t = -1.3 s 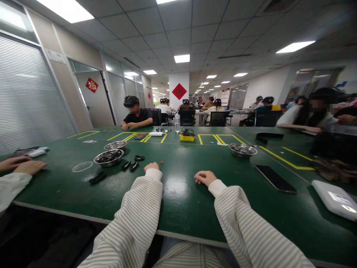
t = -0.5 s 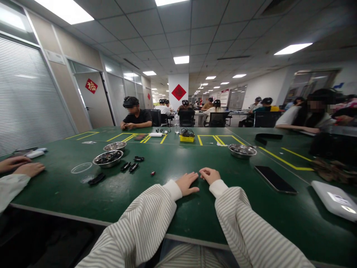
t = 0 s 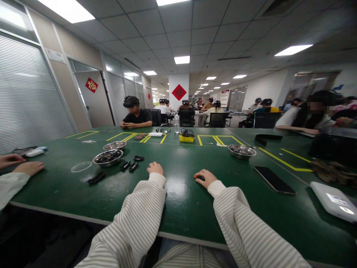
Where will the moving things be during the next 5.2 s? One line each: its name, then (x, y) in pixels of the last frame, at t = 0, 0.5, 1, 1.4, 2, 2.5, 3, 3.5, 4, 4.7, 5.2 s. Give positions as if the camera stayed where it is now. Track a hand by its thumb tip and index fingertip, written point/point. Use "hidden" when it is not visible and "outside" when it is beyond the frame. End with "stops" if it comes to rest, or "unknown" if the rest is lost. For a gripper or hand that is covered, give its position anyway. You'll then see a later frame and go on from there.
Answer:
small orange cap: (195, 179) (196, 178) (193, 177) (192, 176) (191, 175) (189, 172) (173, 167) (161, 162) hidden hidden (193, 182)
small black component with metal tip: (168, 176) (185, 178) (185, 178) (186, 177) (186, 177) (184, 174) (173, 174) (162, 174) (153, 173) (153, 173) (165, 175)
left hand: (158, 167)/(158, 167) (182, 179)/(187, 174) (188, 180)/(192, 176) (189, 179)/(192, 172) (190, 179)/(192, 173) (188, 175)/(190, 172) (161, 164)/(162, 163) (157, 165)/(157, 160) (174, 168)/(168, 158) (200, 187)/(199, 170) (159, 172)/(158, 171)

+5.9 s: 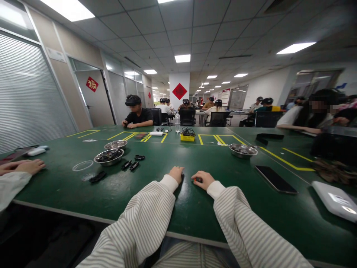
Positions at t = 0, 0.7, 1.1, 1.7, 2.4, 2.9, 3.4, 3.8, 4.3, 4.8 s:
small orange cap: (193, 180) (197, 176) (195, 175) (195, 175) hidden hidden (164, 162) (173, 166) (186, 171) (198, 177)
small black component with metal tip: (182, 176) (189, 174) (189, 174) (190, 174) hidden hidden hidden (151, 173) (151, 173) (165, 174)
left hand: (180, 175)/(184, 170) (190, 178)/(194, 175) (193, 178)/(193, 174) (193, 177)/(194, 174) (185, 170)/(187, 168) (163, 164)/(164, 162) (156, 170)/(153, 170) (174, 167)/(167, 162) (201, 185)/(198, 169) (159, 168)/(158, 164)
right hand: (195, 182)/(192, 180) (195, 178)/(195, 175) (196, 177)/(194, 174) (197, 176)/(195, 174) (196, 178)/(193, 174) (198, 177)/(195, 175) (198, 177)/(195, 176) (198, 178)/(194, 177) (201, 176)/(198, 169) (198, 179)/(197, 177)

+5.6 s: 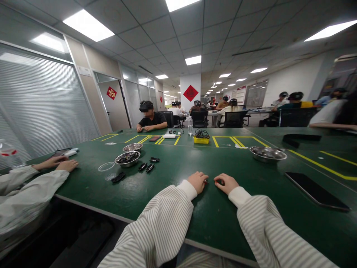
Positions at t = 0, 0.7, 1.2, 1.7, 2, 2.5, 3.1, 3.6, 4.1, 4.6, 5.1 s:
left hand: (204, 183)/(209, 179) (211, 182)/(209, 181) stops

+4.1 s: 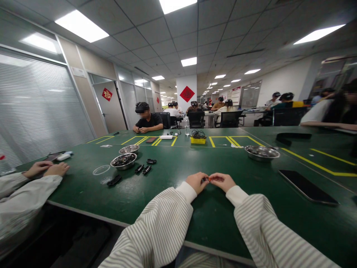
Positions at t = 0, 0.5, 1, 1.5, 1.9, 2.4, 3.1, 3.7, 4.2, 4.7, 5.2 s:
small orange cap: (210, 179) (209, 179) hidden hidden hidden (176, 162) (194, 172) (211, 181) stops
small black component with metal tip: (205, 179) (205, 179) hidden hidden hidden hidden (164, 174) (164, 174) (178, 175) (206, 181) (206, 180)
left hand: (209, 183)/(208, 179) (208, 183)/(209, 179) (209, 183)/(212, 178) (177, 168)/(178, 167) (176, 164)/(177, 161) (167, 167)/(166, 163) (188, 170)/(182, 164) (194, 178)/(193, 168) (177, 175)/(179, 173) (209, 184)/(212, 179) (208, 183)/(211, 180)

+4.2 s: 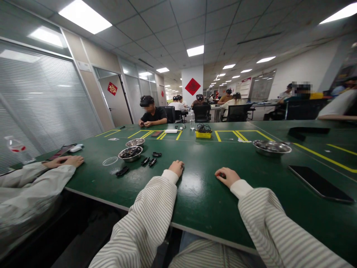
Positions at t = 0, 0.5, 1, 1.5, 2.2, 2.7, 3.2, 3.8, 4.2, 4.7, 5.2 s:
small orange cap: (216, 176) (215, 174) (215, 173) (215, 173) hidden hidden (181, 160) hidden hidden hidden hidden
small black component with metal tip: (182, 168) (211, 174) (211, 174) (211, 174) hidden hidden hidden (169, 169) (169, 169) hidden hidden
left hand: (182, 168)/(184, 166) (213, 177)/(216, 173) (213, 177)/(216, 173) (213, 177)/(217, 172) (215, 178)/(217, 175) (180, 160)/(181, 160) (177, 161)/(177, 155) (195, 167)/(185, 160) (220, 180)/(216, 169) (177, 168)/(171, 159) (176, 170)/(175, 168)
right hand: (218, 177)/(216, 176) (217, 178)/(216, 173) (216, 175)/(217, 169) (217, 174)/(217, 171) (216, 176)/(217, 172) (216, 176)/(215, 175) (216, 176)/(215, 176) (216, 177)/(214, 176) (222, 170)/(220, 169) (239, 165)/(236, 161) (243, 170)/(242, 170)

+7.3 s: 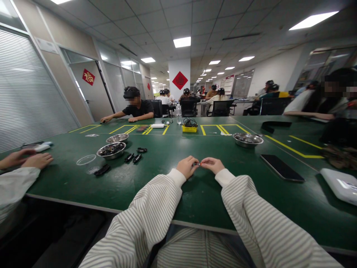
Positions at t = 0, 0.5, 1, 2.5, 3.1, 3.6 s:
small orange cap: (201, 164) (202, 163) (202, 164) (168, 151) hidden hidden
small black component with metal tip: (196, 164) (196, 164) (196, 165) hidden (159, 161) (159, 161)
left hand: (198, 167)/(198, 164) (199, 167)/(199, 165) (199, 169)/(201, 164) (165, 154)/(164, 147) (178, 158)/(171, 149) (197, 171)/(197, 161)

